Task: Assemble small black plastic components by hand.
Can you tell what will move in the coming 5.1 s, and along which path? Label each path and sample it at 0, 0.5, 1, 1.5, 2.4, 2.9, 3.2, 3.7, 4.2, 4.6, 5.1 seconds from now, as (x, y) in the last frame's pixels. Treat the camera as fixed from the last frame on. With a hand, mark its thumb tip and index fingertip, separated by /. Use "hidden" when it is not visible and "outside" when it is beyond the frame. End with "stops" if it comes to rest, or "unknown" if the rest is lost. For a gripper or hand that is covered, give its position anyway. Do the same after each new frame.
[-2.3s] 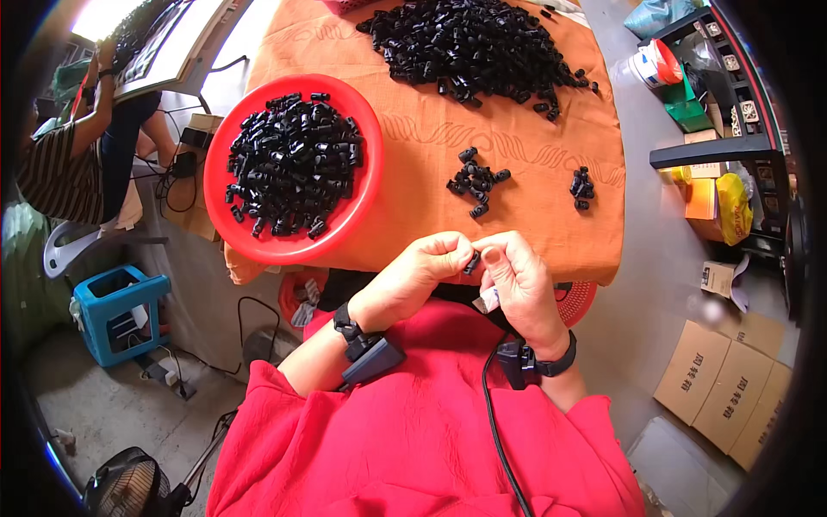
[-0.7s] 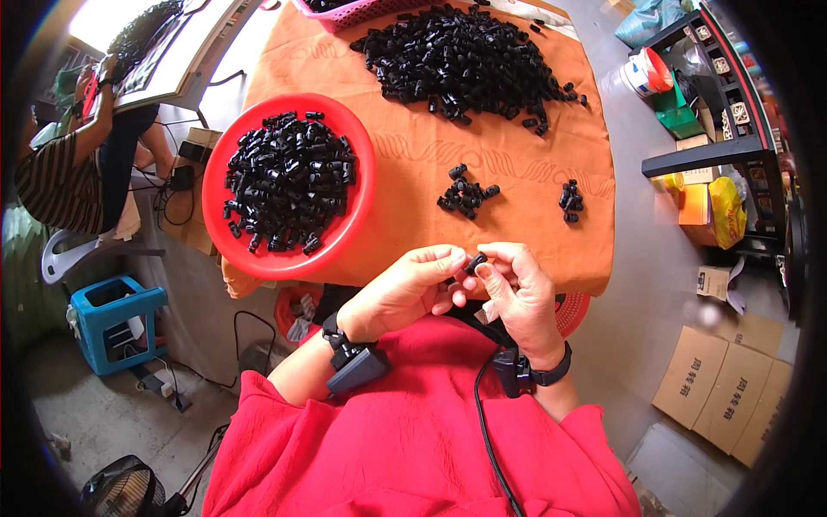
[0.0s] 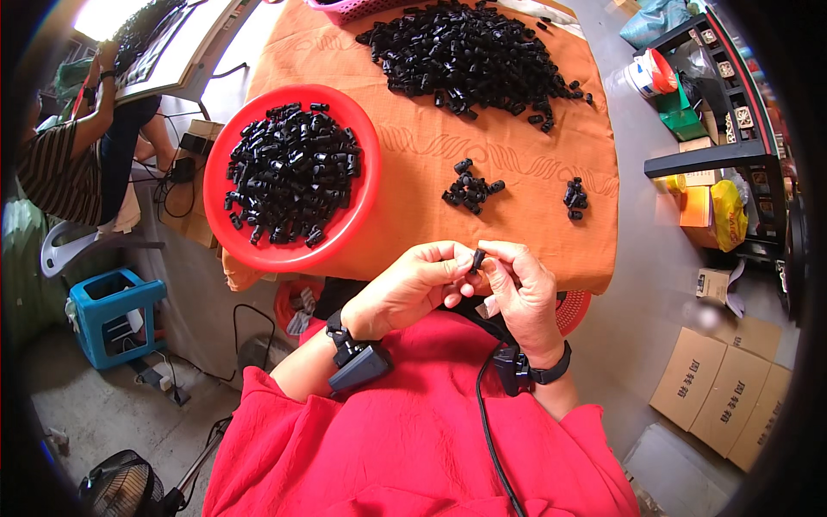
small metal blade: (487, 309) (486, 311) (481, 315) (481, 319) (469, 277) (466, 298) (478, 289) (463, 275) (460, 275) (461, 273) (495, 257)
small black plastic component: (477, 261) (479, 258) (473, 260) (471, 262) (465, 259) (463, 256) (462, 262) (462, 261) (461, 261) (461, 260) (454, 270)
left hand: (467, 258)/(471, 266) (468, 259)/(469, 267) (461, 253)/(474, 263) (462, 248)/(474, 260) (457, 245)/(469, 260) (453, 244)/(469, 260) (452, 241)/(468, 260) (450, 247)/(460, 265) stops
right hand: (486, 265)/(485, 250) (481, 271)/(485, 254) (471, 280)/(478, 245) (469, 281)/(476, 248) (485, 243)/(482, 225) (468, 263)/(470, 246) (478, 254)/(474, 242) (479, 242)/(478, 229) (477, 243)/(475, 232) (479, 248)/(479, 234) (509, 236)/(505, 223)

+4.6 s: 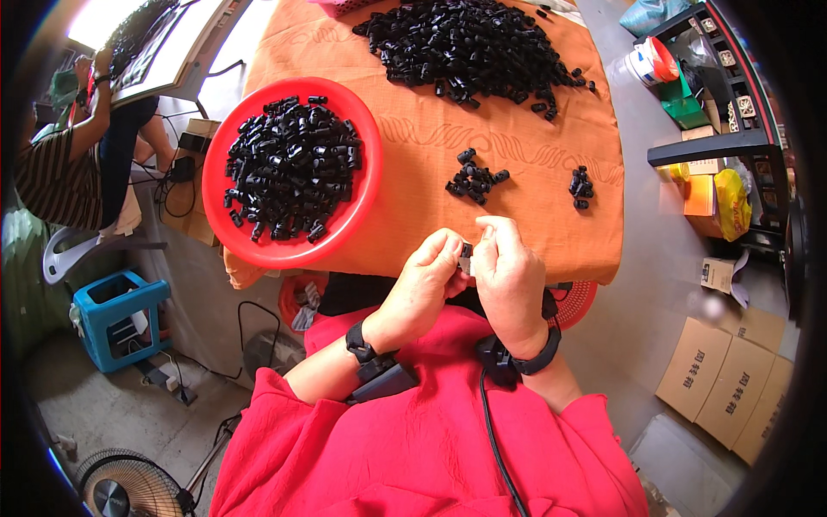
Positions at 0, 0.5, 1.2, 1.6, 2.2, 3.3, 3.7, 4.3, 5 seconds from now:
small metal blade: (467, 265) (501, 248) (466, 270) (467, 271) (467, 271) (473, 291) (475, 274) stops
right hand: (485, 240)/(484, 225) (515, 227)/(511, 214) (484, 241)/(482, 232) (484, 243)/(482, 233) (484, 244)/(481, 235) (472, 253)/(471, 254) (489, 236)/(487, 239) stops

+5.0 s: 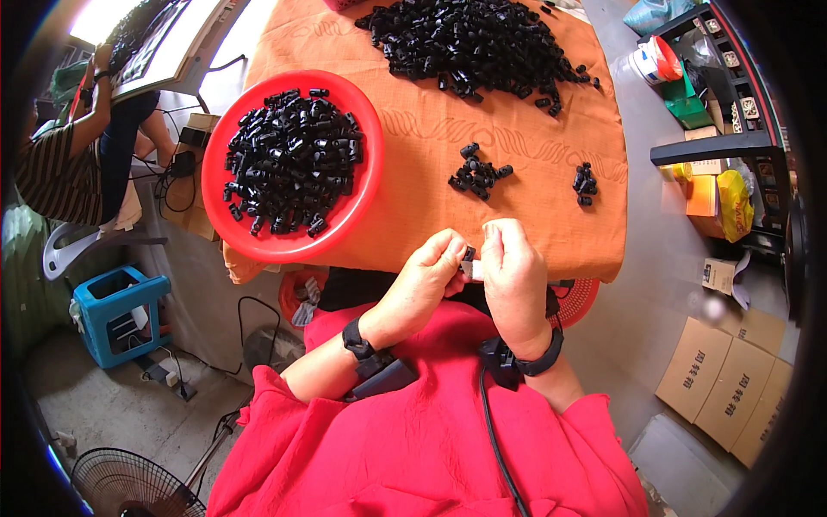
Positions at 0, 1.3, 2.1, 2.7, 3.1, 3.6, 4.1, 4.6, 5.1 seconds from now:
small metal blade: (472, 269) (476, 282) (510, 245) (506, 254) (493, 269) (493, 278) (492, 284) (489, 299) (488, 301)
small black plastic component: (456, 184) (456, 184) (456, 184) (457, 199) (471, 223) (477, 233) (479, 238) (477, 248) (473, 249)
left hand: (461, 241)/(467, 258) (459, 231)/(463, 251) (327, 155)/(326, 137) (457, 211)/(449, 198) (474, 237)/(461, 220) (466, 229)/(476, 237) (470, 237)/(480, 245) stops
right hand: (491, 234)/(490, 232) (471, 239)/(470, 243) (513, 204)/(506, 211) (511, 215)/(505, 221) (487, 227)/(485, 226) (487, 234)/(480, 229) (486, 240)/(480, 232) (473, 268)/(476, 234) (471, 270)/(472, 236)

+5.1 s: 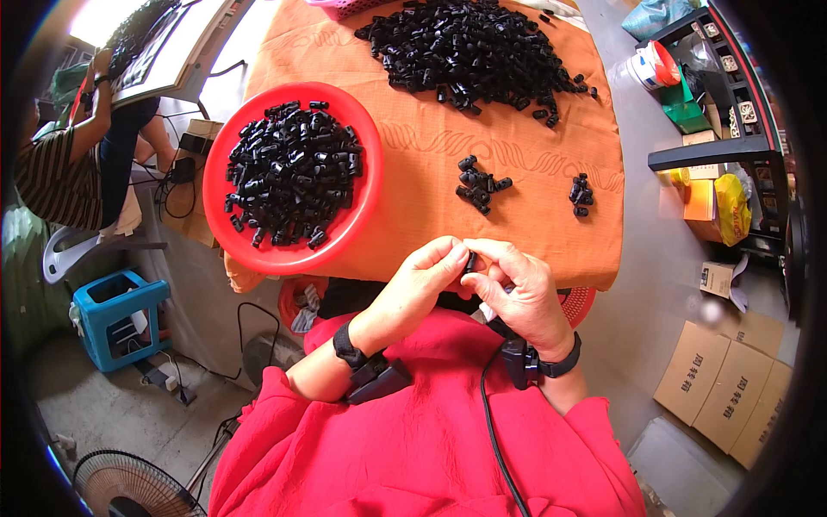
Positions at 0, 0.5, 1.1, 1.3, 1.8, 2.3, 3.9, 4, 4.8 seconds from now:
small metal blade: (485, 313) (474, 273) (468, 270) (467, 270) (466, 272) (489, 276) (466, 278) (466, 278) (499, 257)
right hand: (468, 282)/(470, 250) (493, 241)/(489, 226) (488, 242)/(486, 226) (488, 244)/(485, 226) (485, 246)/(484, 231) (511, 240)/(506, 227) (482, 251)/(480, 237) (482, 251)/(481, 236) (517, 226)/(514, 210)

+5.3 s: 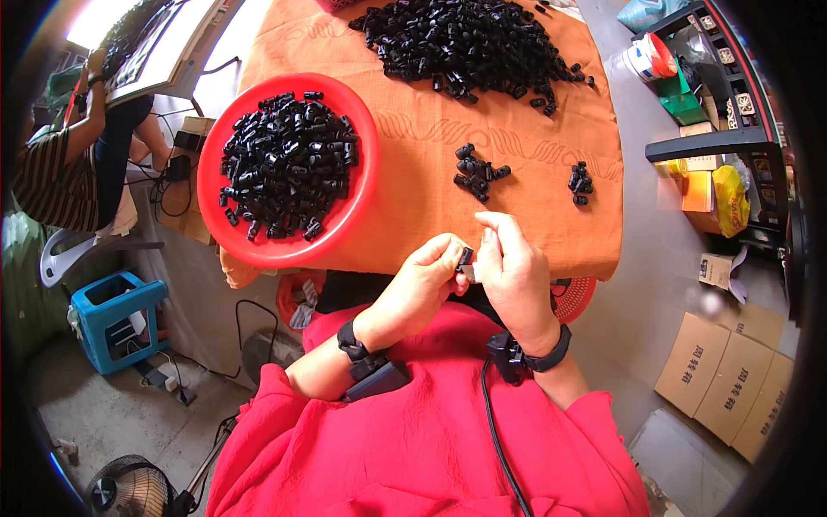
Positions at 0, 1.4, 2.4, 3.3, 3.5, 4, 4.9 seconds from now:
small metal blade: (472, 273) (497, 257) (494, 312) (482, 353) (481, 354) (478, 356) (493, 324)
small black plastic component: (464, 258) (462, 261) (471, 271) (493, 311) stops
left hand: (457, 243)/(467, 259) (459, 247)/(466, 261) (467, 250)/(474, 266) (475, 293)/(492, 302) (475, 292)/(489, 302) (486, 299)/(488, 310) (485, 295)/(496, 308)
right hand: (486, 238)/(483, 220) (516, 223)/(510, 209) (489, 270)/(488, 256) (487, 320)/(498, 313) (485, 322)/(499, 315) (476, 326)/(495, 299) (516, 294)/(522, 279)

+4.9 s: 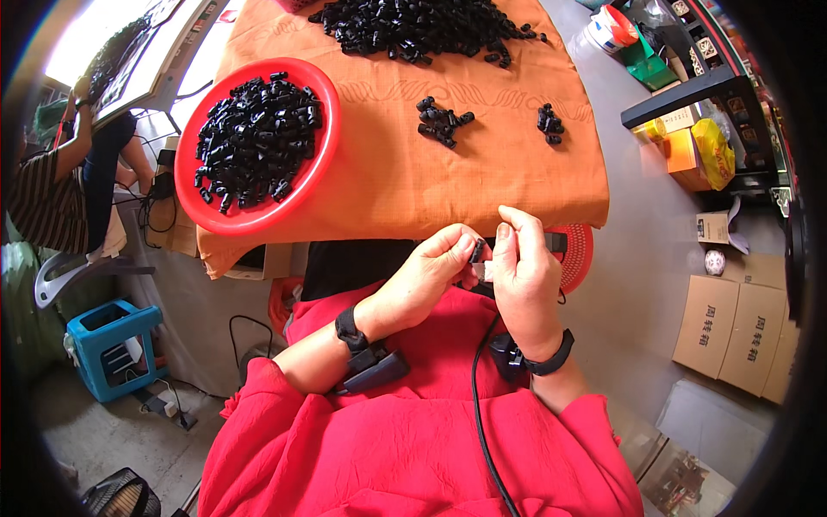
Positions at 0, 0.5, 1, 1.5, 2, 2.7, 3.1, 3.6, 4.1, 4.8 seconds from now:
small metal blade: (483, 270) (480, 265) (478, 264) (478, 264) (477, 262) (478, 275) (479, 286) (463, 268) (461, 238) (451, 206)
small black plastic component: (477, 251) (480, 248) (480, 248) (478, 247) (476, 247) (470, 249) (469, 249) (452, 220) (443, 198) (440, 186)
left hand: (468, 238)/(483, 253) (471, 239)/(484, 253) (470, 239)/(481, 253) (468, 239)/(478, 255) (467, 239)/(475, 254) (463, 238)/(470, 254) (463, 235)/(468, 249) (444, 213)/(453, 230) (437, 186)/(447, 204) (433, 174)/(444, 190)
right hand: (502, 232)/(505, 215) (501, 226)/(505, 211) (499, 226)/(502, 214) (501, 227)/(502, 214) (499, 226)/(497, 218) (489, 232)/(489, 223) (474, 241)/(481, 240) (457, 220)/(464, 222) (458, 183)/(456, 191) (456, 163)/(459, 159)

